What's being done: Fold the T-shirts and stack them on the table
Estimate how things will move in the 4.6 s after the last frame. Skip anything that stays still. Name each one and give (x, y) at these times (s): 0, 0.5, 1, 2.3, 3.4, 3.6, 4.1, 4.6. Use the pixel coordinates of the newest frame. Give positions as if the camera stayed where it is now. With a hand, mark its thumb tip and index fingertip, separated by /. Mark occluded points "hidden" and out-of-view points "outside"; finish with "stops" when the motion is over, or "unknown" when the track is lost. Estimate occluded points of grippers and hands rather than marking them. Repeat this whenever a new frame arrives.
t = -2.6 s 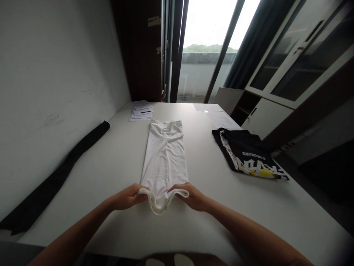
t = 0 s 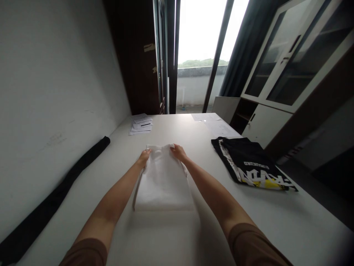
left hand: (152, 147)/(154, 149) (158, 156)/(157, 149) (165, 158)/(162, 152) (149, 162)/(145, 155) (149, 162)/(149, 154) (149, 162)/(150, 155) (149, 160)/(150, 154) (148, 159)/(145, 151)
right hand: (171, 148)/(170, 150) (172, 150)/(173, 151) (174, 149)/(174, 147) (176, 162)/(181, 156) unknown

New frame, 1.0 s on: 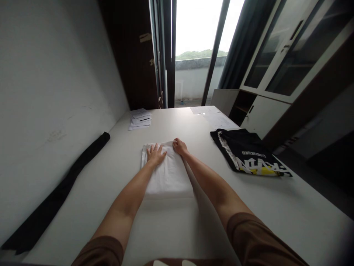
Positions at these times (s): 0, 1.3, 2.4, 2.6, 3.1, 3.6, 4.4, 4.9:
white T-shirt: (166, 171) (165, 172) (164, 171) (162, 172) (163, 172) (164, 172) (228, 139) (245, 157)
left hand: (166, 152)/(162, 146) (150, 156)/(146, 149) (150, 156)/(150, 149) (150, 155)/(151, 149) (150, 154)/(151, 148) (149, 153)/(146, 146) (150, 154)/(148, 146) (153, 155)/(150, 147)
right hand: (174, 142)/(174, 141) (177, 154)/(181, 149) unknown

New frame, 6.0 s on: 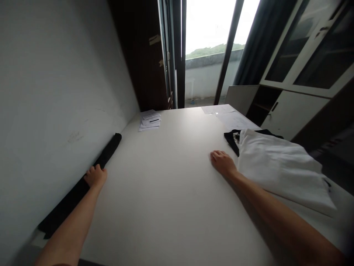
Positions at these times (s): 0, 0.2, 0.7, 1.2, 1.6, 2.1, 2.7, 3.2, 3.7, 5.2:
black Nike T-shirt: (87, 183) (106, 182) (177, 180) (178, 182) (171, 184) (180, 203) (182, 206) (179, 223) (180, 228) (180, 200)
left hand: (103, 169)/(99, 167) (124, 166)/(122, 162) (183, 181)/(180, 164) (179, 179)/(176, 168) (178, 181)/(178, 175) (174, 173)/(177, 173) (170, 171)/(172, 168) (163, 163)/(164, 155) (165, 164)/(165, 154) (155, 163)/(157, 161)
right hand: (213, 158)/(212, 157) (201, 155)/(201, 155) (187, 151)/(185, 149) (180, 160)/(179, 149) (186, 157)/(183, 153) (189, 153)/(187, 150) (184, 155)/(181, 152) (174, 161)/(172, 158) (171, 160)/(172, 161) (196, 147)/(194, 152)

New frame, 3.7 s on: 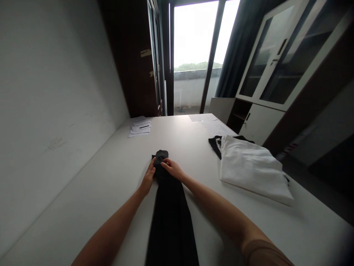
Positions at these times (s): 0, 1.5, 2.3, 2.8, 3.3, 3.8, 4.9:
black Nike T-shirt: (170, 205) (169, 191) (169, 191) (162, 183) (162, 177) (163, 177) (160, 167)
left hand: (155, 168)/(155, 159) (145, 168)/(147, 166) (146, 168)/(151, 166) (134, 166)/(139, 163) (132, 164)/(134, 159) (148, 169)/(151, 163) (160, 174)/(159, 166)
right hand: (161, 164)/(162, 165) (184, 151)/(183, 156) (171, 165)/(165, 165) (174, 157)/(171, 158) (186, 156)/(183, 156) (169, 162)/(169, 161) (186, 152)/(186, 150)

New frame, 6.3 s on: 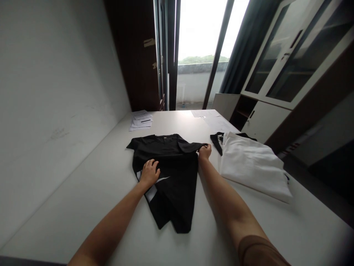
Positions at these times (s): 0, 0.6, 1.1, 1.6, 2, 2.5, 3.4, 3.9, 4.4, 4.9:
black Nike T-shirt: (168, 175) (168, 175) (168, 174) (168, 175) (166, 172) (164, 171) (161, 170) (163, 174) (158, 175) (160, 180)
left hand: (158, 169)/(158, 162) (161, 170)/(160, 162) (160, 168)/(159, 162) (160, 168)/(159, 162) (179, 193)/(182, 187) (165, 172)/(167, 167) (157, 172)/(161, 169) (179, 195)/(174, 188) (161, 197)/(159, 196) (189, 210)/(192, 215)
right hand: (203, 146)/(200, 144) (203, 145)/(201, 144) (199, 144)/(198, 144) (180, 152)/(180, 154) (176, 154)/(175, 152) (180, 151)/(178, 150) (183, 153)/(183, 148) (186, 150)/(187, 147) stops

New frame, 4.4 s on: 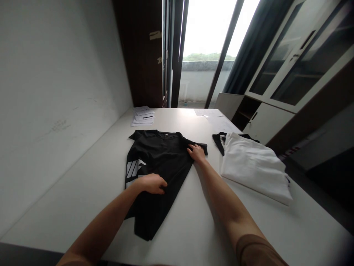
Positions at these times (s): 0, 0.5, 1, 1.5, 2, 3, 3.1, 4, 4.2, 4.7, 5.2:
black Nike T-shirt: (160, 171) (162, 176) (164, 180) (165, 181) (166, 181) (166, 180) (165, 181) (165, 177) (164, 176) (162, 176) (160, 178)
left hand: (163, 193)/(161, 192) (192, 207)/(194, 212) (190, 207)/(199, 212) (190, 237)/(201, 217) (174, 184)/(175, 171) (179, 193)/(183, 179) (173, 181)/(176, 171) (138, 153)/(134, 152) (138, 157)/(136, 159) (127, 161)/(127, 161) (118, 172)/(114, 172)

